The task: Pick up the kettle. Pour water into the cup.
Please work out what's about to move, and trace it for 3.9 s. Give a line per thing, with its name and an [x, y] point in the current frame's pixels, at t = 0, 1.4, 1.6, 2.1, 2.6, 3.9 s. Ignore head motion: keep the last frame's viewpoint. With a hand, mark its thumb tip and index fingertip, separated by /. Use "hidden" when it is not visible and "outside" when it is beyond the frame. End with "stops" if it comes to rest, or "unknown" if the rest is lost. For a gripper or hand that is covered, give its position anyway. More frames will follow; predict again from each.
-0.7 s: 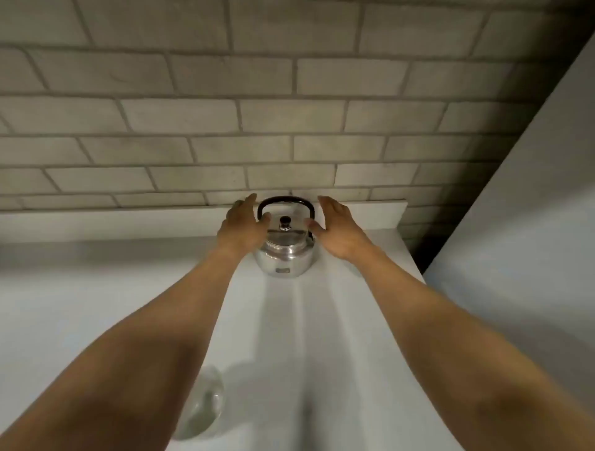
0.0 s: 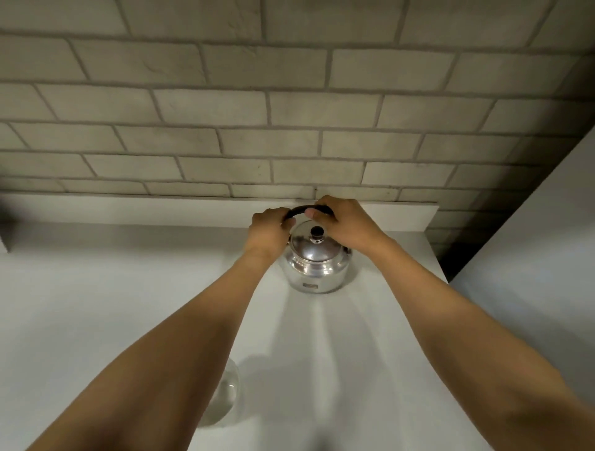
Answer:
silver kettle with black handle: [316, 258] [332, 409] [329, 414] [327, 412] [339, 410] [344, 404]
left hand: [288, 217]/[288, 221] [319, 448]/[305, 385] [314, 450]/[296, 385] [297, 441]/[276, 375] [304, 445]/[282, 375] [292, 438]/[273, 369]
right hand: [310, 209]/[315, 218] [276, 365]/[310, 360] [245, 373]/[288, 354] [182, 387]/[230, 347] [189, 378]/[227, 350] [175, 371]/[220, 338]

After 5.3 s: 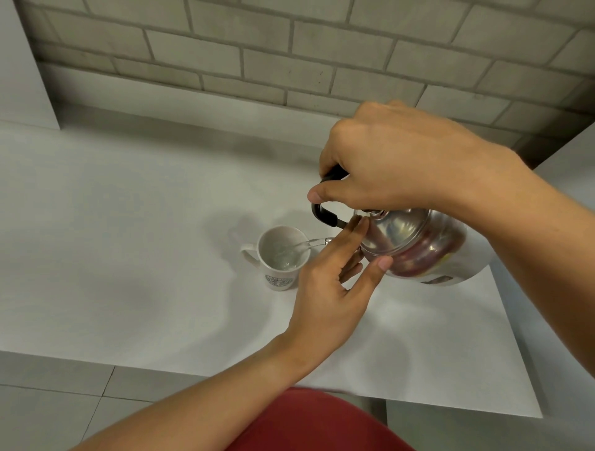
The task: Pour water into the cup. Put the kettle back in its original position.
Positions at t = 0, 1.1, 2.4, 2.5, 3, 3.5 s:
silver kettle with black handle: [420, 238] [409, 266] [366, 160] [364, 162] [354, 152] [349, 154]
left hand: [381, 253]/[363, 211] [358, 236]/[356, 229] [347, 115]/[364, 104] [345, 120]/[363, 111] [340, 117]/[351, 105] [337, 117]/[345, 109]
right hand: [306, 188]/[340, 183] [414, 197]/[414, 202] [405, 140]/[398, 153] [402, 143]/[394, 156] [386, 135]/[381, 149] [381, 146]/[375, 147]

